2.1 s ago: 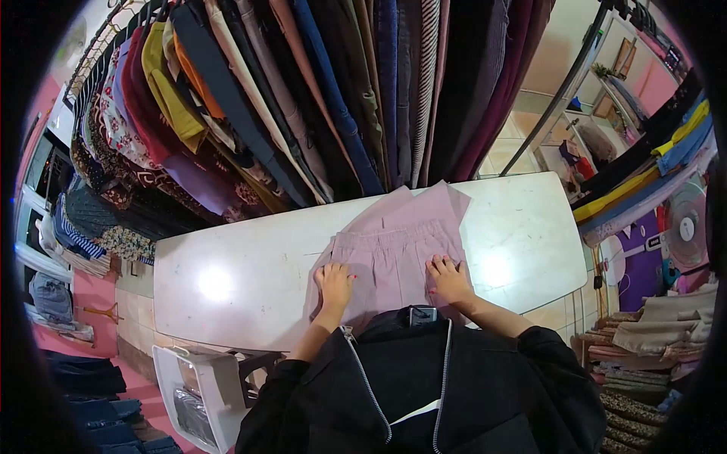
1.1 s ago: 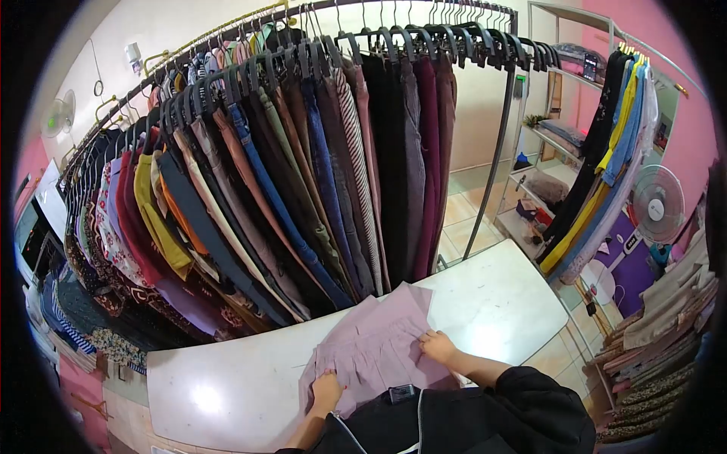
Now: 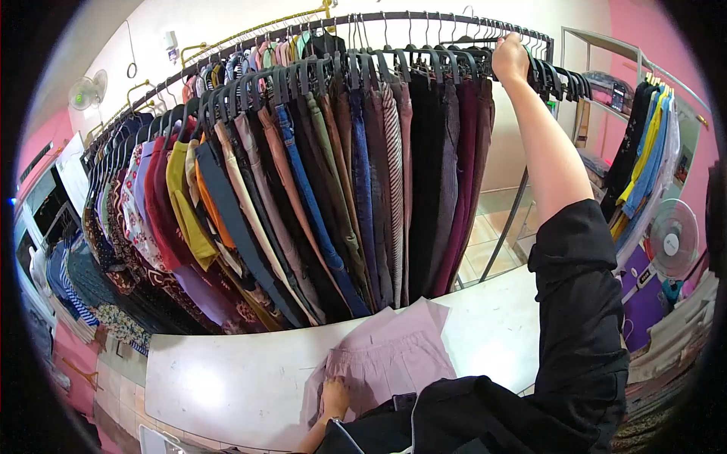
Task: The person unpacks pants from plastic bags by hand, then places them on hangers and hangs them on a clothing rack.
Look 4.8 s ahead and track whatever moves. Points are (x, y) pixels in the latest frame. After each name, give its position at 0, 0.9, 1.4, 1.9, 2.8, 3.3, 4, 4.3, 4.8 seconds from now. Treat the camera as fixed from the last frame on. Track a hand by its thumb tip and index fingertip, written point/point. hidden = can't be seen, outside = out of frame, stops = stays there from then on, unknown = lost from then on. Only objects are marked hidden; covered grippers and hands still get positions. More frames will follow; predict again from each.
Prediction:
mauve pink pants: (386, 361) (386, 361) (388, 372) (387, 368) (370, 368) (374, 368) (379, 374) (376, 377) (369, 386)
black clip hanger: (505, 57) (580, 196) (479, 342) (468, 346) (467, 351) (467, 351) (470, 347) (436, 337) (363, 353)
left hand: (349, 389)/(341, 381) (341, 368)/(340, 354) (338, 363)/(345, 350) (339, 395)/(341, 393) (332, 403)/(334, 398) (330, 378)/(325, 370) (325, 374)/(324, 366) (331, 378)/(332, 369) (332, 382)/(328, 374)
right hand: (501, 38)/(507, 42) (632, 271)/(629, 265) (526, 345)/(523, 350) (463, 345)/(464, 341) (344, 388)/(342, 384) (360, 408)/(357, 400) (437, 355)/(443, 336) (403, 342)/(406, 329) (340, 367)/(340, 357)

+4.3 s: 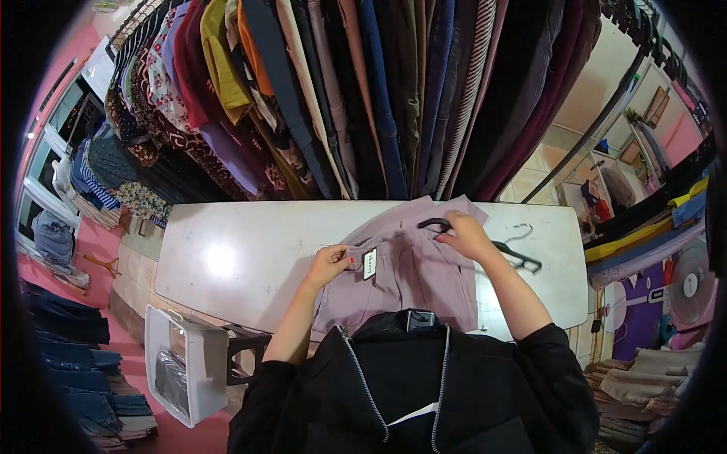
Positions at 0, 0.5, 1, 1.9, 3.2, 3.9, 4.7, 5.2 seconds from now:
mauve pink pants: (403, 270) (398, 277) (398, 278) (401, 265) (402, 265) (402, 303) (448, 122) (633, 185)
black clip hanger: (483, 242) (402, 237) (403, 231) (397, 208) (403, 208) (365, 261) hidden hidden
left hand: (352, 261)/(354, 250) (352, 266)/(350, 256) (353, 262)/(349, 253) (387, 222)/(384, 201) (425, 228)/(422, 216) (451, 263)/(456, 194) (334, 250)/(280, 178) (436, 272)/(405, 172)
right hand: (440, 238)/(447, 224) (366, 250)/(369, 238) (366, 251)/(365, 239) (429, 237)/(436, 235) (436, 245)/(439, 241) (426, 244)/(431, 221) unknown

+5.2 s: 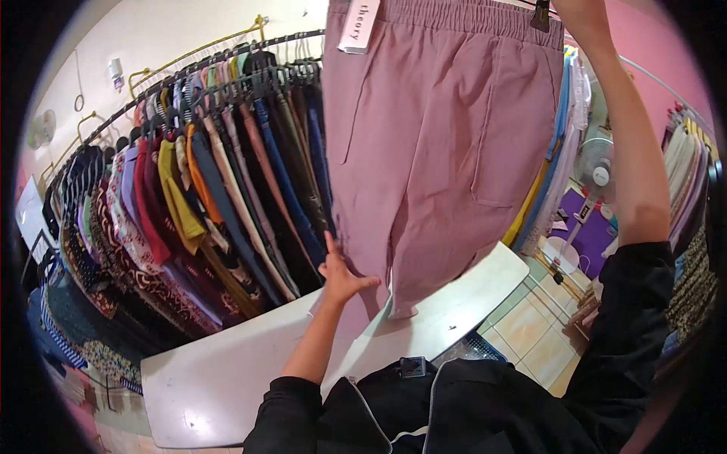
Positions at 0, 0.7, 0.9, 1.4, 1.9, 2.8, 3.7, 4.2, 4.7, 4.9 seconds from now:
mauve pink pants: (426, 153) (487, 183) (472, 182) (429, 165) (438, 171) (399, 158) (406, 147) (403, 173) stops
black clip hanger: (409, 28) (471, 35) (448, 60) (426, 56) (428, 62) (388, 55) hidden hidden hidden hidden
left hand: (379, 283)/(328, 235) (449, 305)/(443, 292) (449, 288)/(442, 288) (425, 214)/(423, 207) (412, 188)/(414, 181) (392, 222)/(398, 208) (320, 380)/(309, 370) (286, 443)/(271, 443) outside outside
right hand: outside (510, 28)/(520, 27) (476, 51)/(483, 50) (442, 51)/(444, 53) (442, 72)/(439, 72) (395, 52)/(392, 52) (397, 238)/(397, 241) (381, 294)/(383, 280) (278, 439)/(254, 431) (263, 442)/(239, 434)

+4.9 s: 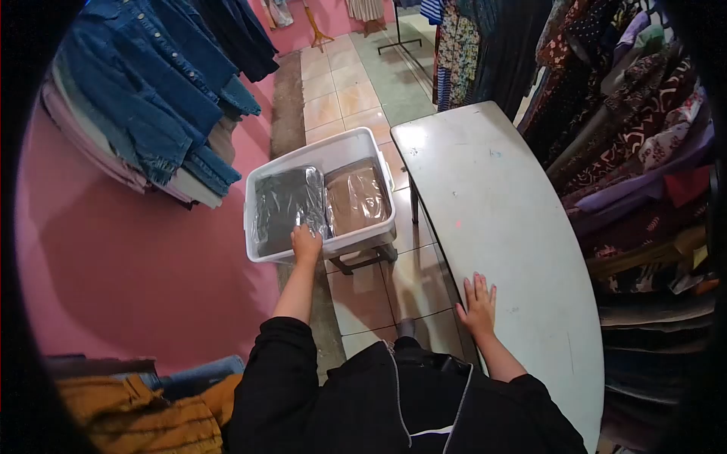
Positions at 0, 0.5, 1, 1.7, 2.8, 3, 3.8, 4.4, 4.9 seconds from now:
olive green cargo pants: (289, 208) (285, 204) (370, 187) (548, 385) (540, 376) (532, 371) (542, 446) stops
clear plastic bag: (291, 208) (288, 205) (367, 181) (543, 385) (530, 369) (522, 362) (522, 357) (499, 372) (440, 420)
left hand: (316, 233)/(307, 227) (303, 228)/(298, 221) (328, 207)/(329, 193) (529, 390)/(542, 382) (542, 333)/(547, 322) (509, 322)/(509, 317) (511, 331)/(507, 323) (444, 382)/(443, 376) (490, 402)/(490, 396)
right hand: (459, 306)/(468, 279) (459, 304)/(468, 277) (471, 310)/(478, 291) (538, 430)/(537, 425) (531, 399)/(538, 398) (530, 402)/(535, 400) outside (478, 410)/(476, 407) (420, 453)/(419, 453)

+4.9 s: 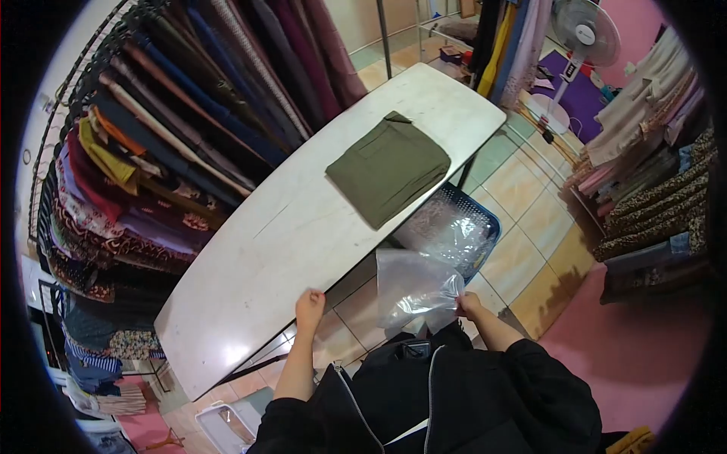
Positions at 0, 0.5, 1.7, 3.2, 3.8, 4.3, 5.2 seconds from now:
olive green cargo pants: (387, 169) (387, 169) (385, 178) (313, 224) (314, 204) (268, 187) (132, 32)
clear plastic bag: (418, 291) (453, 271) (449, 242) stops
left hand: (323, 296)/(320, 297) (350, 236)/(331, 226) (350, 237)/(331, 225) (250, 286)/(236, 284) (283, 216)/(272, 199) (209, 142)/(198, 131) unknown
right hand: (455, 298)/(454, 299) (475, 244)/(473, 245) (432, 155)/(439, 147) (402, 163)/(403, 151) (301, 209)/(299, 183) (206, 138)/(193, 124) unknown

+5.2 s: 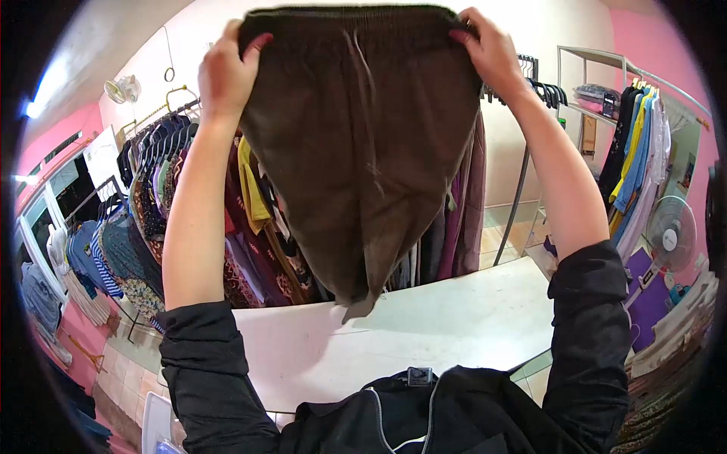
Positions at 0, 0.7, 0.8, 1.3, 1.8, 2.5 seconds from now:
olive green cargo pants: (361, 142) (350, 181) (347, 179) (322, 254) outside (364, 434)
left hand: (270, 33)/(245, 29) (271, 69)/(247, 55) (257, 63)/(237, 51) (152, 132)/(139, 111) unknown
right hand: (453, 31)/(459, 17) (444, 56)/(444, 44) (455, 47)/(451, 36) (549, 71)/(546, 56) unknown

